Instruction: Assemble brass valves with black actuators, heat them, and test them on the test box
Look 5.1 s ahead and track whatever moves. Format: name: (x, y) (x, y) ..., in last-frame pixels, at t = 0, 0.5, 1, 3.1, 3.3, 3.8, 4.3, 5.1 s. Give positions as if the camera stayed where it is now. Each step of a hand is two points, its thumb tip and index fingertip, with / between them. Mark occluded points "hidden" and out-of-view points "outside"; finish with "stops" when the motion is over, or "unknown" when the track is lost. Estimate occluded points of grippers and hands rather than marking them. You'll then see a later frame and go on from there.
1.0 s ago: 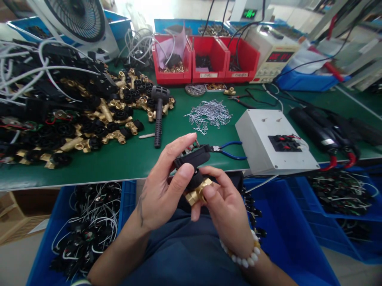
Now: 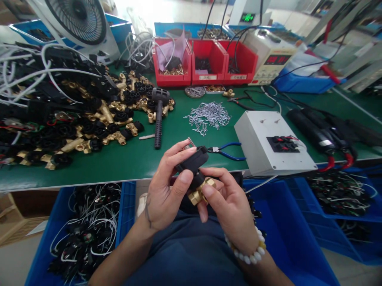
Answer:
black actuator with white cable: (193, 160) (191, 157) (202, 159) (191, 164) (176, 155) (179, 151) stops
brass valve with black collar: (200, 191) (204, 181) (212, 189) (204, 195) (189, 178) (189, 167) stops
small metal retaining clip: hidden hidden hidden hidden hidden hidden (207, 131) (194, 134)
left hand: (190, 175)/(195, 151) (199, 186)/(188, 144) (210, 197)/(194, 154) (203, 202)/(174, 158) (192, 186)/(169, 150) (189, 173)/(174, 147) stops
right hand: (203, 182)/(201, 173) (203, 173)/(199, 167) (235, 161)/(217, 150) (265, 107)/(261, 121) (268, 105)/(265, 110) (202, 134)/(204, 134) (208, 131)/(206, 130) (197, 133)/(194, 131)

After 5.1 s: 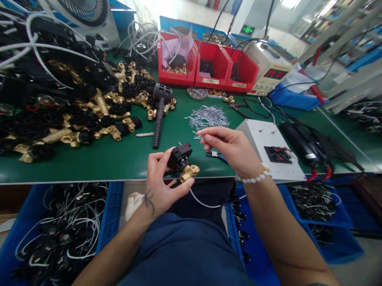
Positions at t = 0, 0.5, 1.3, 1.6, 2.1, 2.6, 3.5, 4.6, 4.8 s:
black actuator with white cable: (181, 155) (185, 165) (179, 173) (157, 163) (152, 162) (184, 154) stops
brass valve with black collar: (189, 172) (200, 191) (191, 194) (167, 183) (162, 178) (192, 170) (193, 172) stops
small metal retaining clip: (199, 137) (192, 172) (167, 168) (161, 168) (155, 165) (188, 157) stops
dark gray mallet: (161, 105) (161, 105) (161, 105) (161, 105) (179, 67) (340, 107) (263, 124) (261, 125) (223, 146)
left hand: (191, 178)/(176, 148) (201, 194)/(184, 151) (190, 197)/(181, 161) (168, 188)/(154, 156) (164, 181)/(148, 153) (193, 174)/(182, 146) (194, 177)/(184, 148) stops
right hand: (202, 136)/(198, 134) (205, 163)/(194, 171) (193, 175)/(184, 184) (169, 122)/(172, 123) (175, 113)/(176, 111) (287, 161)/(261, 170) (266, 154)/(262, 180) (254, 159)/(257, 182) (225, 169)/(236, 179)

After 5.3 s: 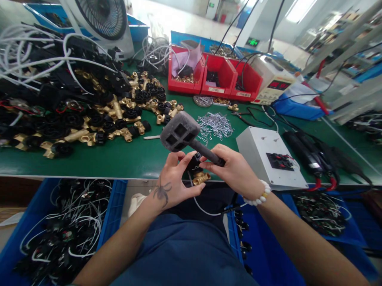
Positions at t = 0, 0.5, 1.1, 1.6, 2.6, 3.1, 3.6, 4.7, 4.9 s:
dark gray mallet: (189, 139) (189, 161) (255, 150) (309, 130) (221, 166) (285, 138) (229, 156) (197, 162) (214, 144)
right hand: (199, 164)/(203, 164) (206, 165)/(205, 165) (263, 168)/(260, 191) (282, 161)/(268, 186) (233, 179)/(252, 190) (266, 160)/(262, 182) (238, 172)/(252, 191) (202, 168)/(204, 170) (212, 164)/(216, 164)

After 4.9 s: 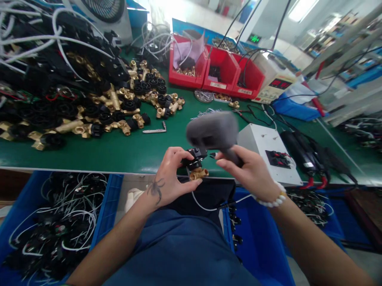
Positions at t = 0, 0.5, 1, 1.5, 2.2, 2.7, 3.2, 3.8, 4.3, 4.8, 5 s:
dark gray mallet: (219, 140) (281, 141) (323, 131) (223, 158) (222, 161) (287, 134) (229, 137) (205, 145) (202, 167) (229, 157) (305, 132)
left hand: (199, 179)/(194, 159) (199, 178)/(195, 148) (200, 179)/(195, 149) (199, 178)/(195, 150) (199, 178)/(195, 149) (199, 178)/(196, 149) (200, 179)/(197, 149) (201, 179)/(199, 154) (201, 180)/(195, 154) (201, 176)/(194, 163) (201, 177)/(195, 164)
right hand: (216, 160)/(220, 160) (280, 157)/(265, 179) (285, 155)/(268, 178) (243, 169)/(252, 185) (248, 166)/(256, 183) (268, 154)/(265, 179) (215, 161)/(216, 160) (203, 163)/(205, 162) (210, 167)/(207, 164) (245, 163)/(244, 179) (276, 147)/(258, 170)

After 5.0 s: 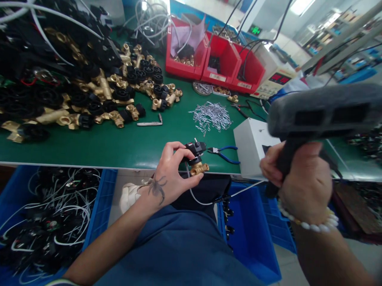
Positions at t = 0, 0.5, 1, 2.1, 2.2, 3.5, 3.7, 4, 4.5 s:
dark gray mallet: (310, 127) (222, 154) (298, 128) (299, 134) (219, 153) (285, 137) (215, 157) (216, 156) (213, 142)
left hand: (198, 173)/(193, 160) (198, 173)/(191, 160) (198, 172)/(191, 161) (199, 170)/(195, 139) (198, 169)/(195, 139) (199, 169)/(195, 139) (200, 169)/(196, 139) (199, 170)/(195, 139) (200, 170)/(195, 147)
right hand: (279, 143)/(257, 166) (235, 161)/(243, 177) (266, 144)/(257, 167) (261, 145)/(254, 166) (232, 158)/(243, 172) (253, 150)/(252, 173) (220, 162)/(233, 173) (219, 160)/(230, 173) (200, 156)/(200, 155)

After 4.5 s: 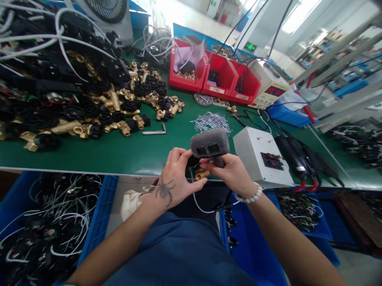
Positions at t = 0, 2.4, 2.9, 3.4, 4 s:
black actuator with white cable: (193, 161) hidden hidden hidden (199, 155)
dark gray mallet: (213, 150) hidden hidden (211, 148) (237, 152)

